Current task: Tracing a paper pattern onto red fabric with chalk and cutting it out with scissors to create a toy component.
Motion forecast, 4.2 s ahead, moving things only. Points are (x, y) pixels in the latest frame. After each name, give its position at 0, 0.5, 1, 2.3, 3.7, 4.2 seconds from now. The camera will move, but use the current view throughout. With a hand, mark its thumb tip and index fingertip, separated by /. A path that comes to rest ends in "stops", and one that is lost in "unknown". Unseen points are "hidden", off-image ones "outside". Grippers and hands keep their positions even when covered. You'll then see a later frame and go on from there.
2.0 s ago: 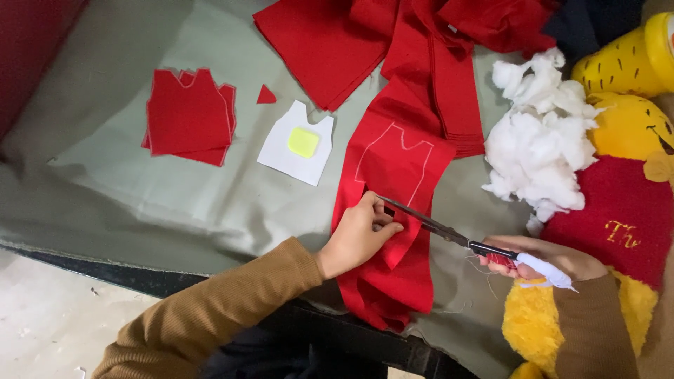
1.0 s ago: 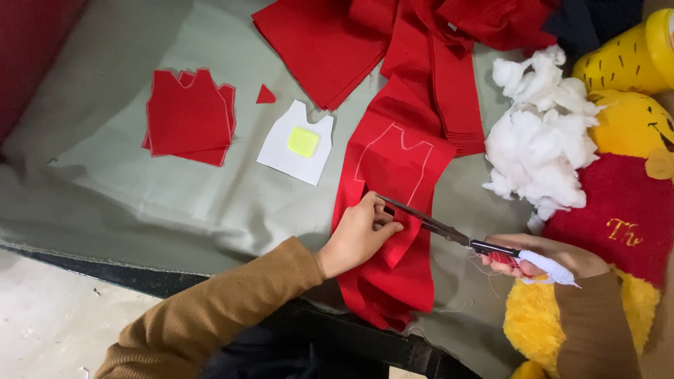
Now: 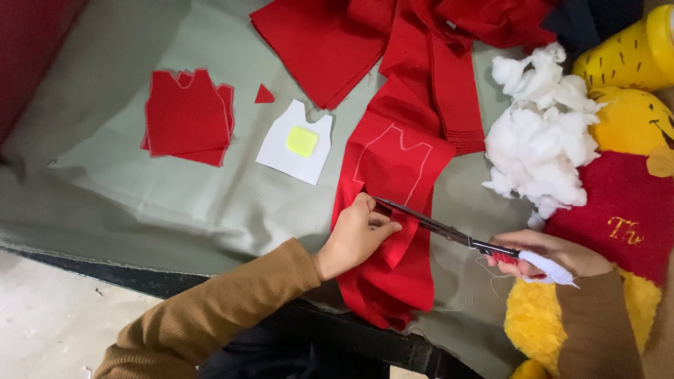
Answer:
large scissors with red and white wrapped handles: (468, 241) (468, 240) (469, 239) (470, 241) (472, 233) (493, 248)
small red fabric scrap strip: hidden hidden hidden hidden (368, 189) (288, 136)
left hand: (393, 228)/(374, 217) (391, 229)/(374, 219) (392, 228)/(375, 218) (392, 232)/(378, 222) (363, 179)/(346, 161) (289, 127)/(269, 99)
right hand: (516, 270)/(489, 259) (510, 256)/(491, 265) (513, 265)/(496, 266) (520, 269)/(493, 247) (522, 265)/(493, 242) (532, 261)/(518, 264)

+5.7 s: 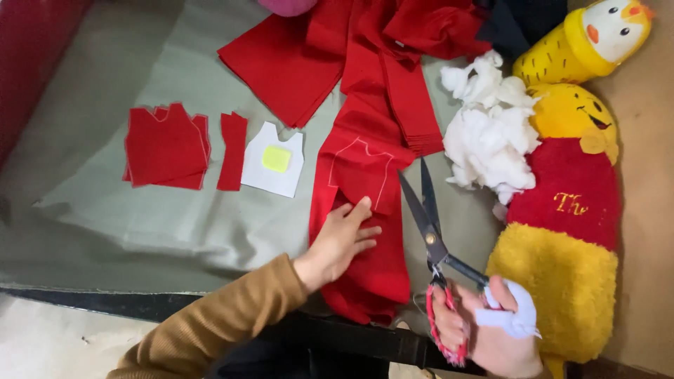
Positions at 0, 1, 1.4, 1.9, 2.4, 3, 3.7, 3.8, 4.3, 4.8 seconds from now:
large scissors with red and white wrapped handles: (438, 256) (403, 269) (397, 267) (394, 261) (393, 257) (393, 257) (392, 258) (396, 254) (388, 214) (387, 213)
left hand: (364, 201)/(363, 208) (386, 190)/(392, 196) (394, 213)/(397, 211) (391, 208)/(392, 210) (389, 210)/(391, 211) (390, 210)/(393, 210) (390, 207)/(392, 211) (389, 204)/(391, 210) (379, 168)/(383, 181) (375, 171)/(361, 187)
right hand: (498, 272)/(440, 298) (438, 297)/(395, 308) (418, 302)/(382, 301) (415, 290)/(380, 295) (411, 289)/(386, 296) (411, 291)/(400, 302) (420, 283)/(380, 291) (427, 276)/(385, 287) (413, 230)/(378, 247) (411, 227)/(378, 243)

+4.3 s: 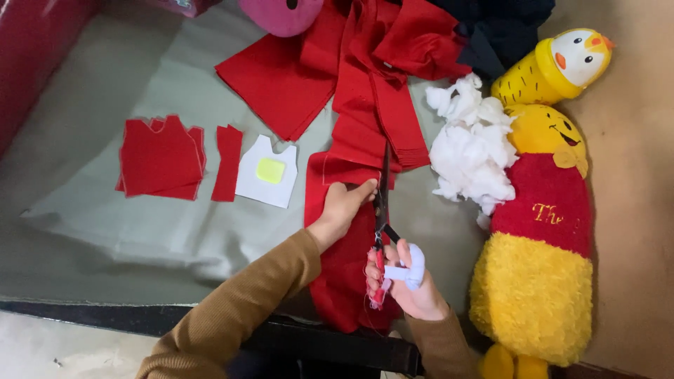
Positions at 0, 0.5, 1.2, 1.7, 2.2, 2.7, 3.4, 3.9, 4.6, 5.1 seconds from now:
large scissors with red and white wrapped handles: (381, 225) (380, 224) (384, 224) (385, 227) (385, 228) (384, 228) (381, 225) (391, 209) (384, 201) (385, 208)
long red fabric with chalk outline: (349, 213) (345, 216) (350, 203) (351, 204) (351, 203) (352, 203) (348, 207) (352, 203) stops
left hand: (372, 183)/(375, 195) (369, 185)/(355, 200) (366, 128)/(345, 122) (372, 134)/(376, 125) (370, 139)/(393, 113) (372, 141)/(397, 108) (368, 183)/(366, 193) (361, 166)/(354, 176) (373, 161)/(354, 168) (377, 166)/(362, 172)
right hand: (405, 241)/(372, 258) (403, 238)/(371, 254) (402, 242)/(378, 260) (402, 243)/(371, 256) (403, 244)/(370, 258) (405, 242)/(369, 256) (400, 240)/(368, 255) (411, 214)/(382, 239) (401, 209)/(369, 229) (404, 219)/(371, 237)

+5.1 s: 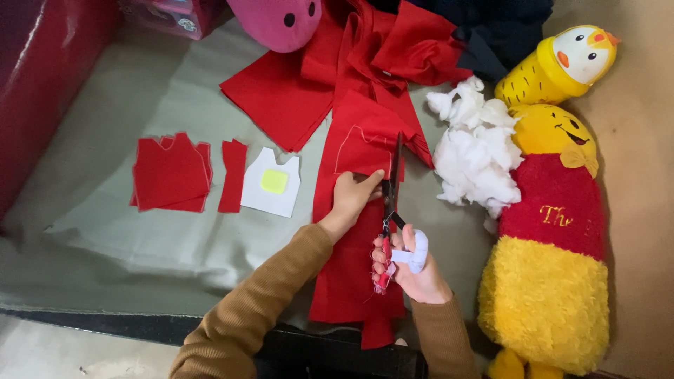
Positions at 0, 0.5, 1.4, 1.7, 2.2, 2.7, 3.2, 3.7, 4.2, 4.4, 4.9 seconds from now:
large scissors with red and white wrapped handles: (391, 213) (389, 216) (389, 221) stops
left hand: (382, 172)/(368, 179) (384, 177)/(374, 182) (384, 183)/(376, 189) (383, 184)/(375, 194) (383, 184)/(375, 194) (383, 185)/(375, 194) stops
right hand: (410, 223)/(377, 242) (403, 231)/(376, 245) (400, 236)/(376, 250) (396, 243)/(374, 252) stops

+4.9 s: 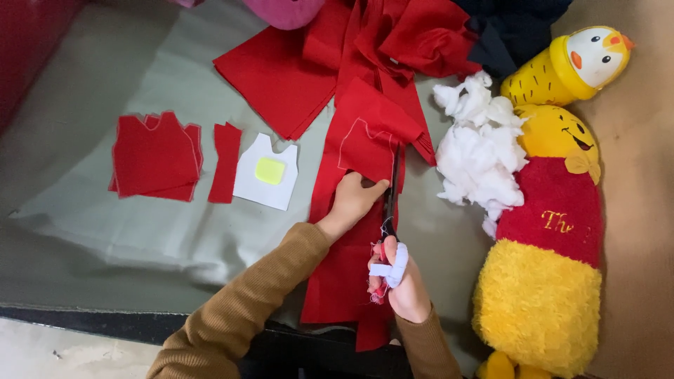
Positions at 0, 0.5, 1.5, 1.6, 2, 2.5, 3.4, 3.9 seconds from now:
right hand: (394, 241)/(373, 251) (393, 236)/(374, 249) (394, 233)/(374, 245) (394, 233)/(374, 245) (393, 234)/(374, 246) (398, 228)/(379, 241) stops

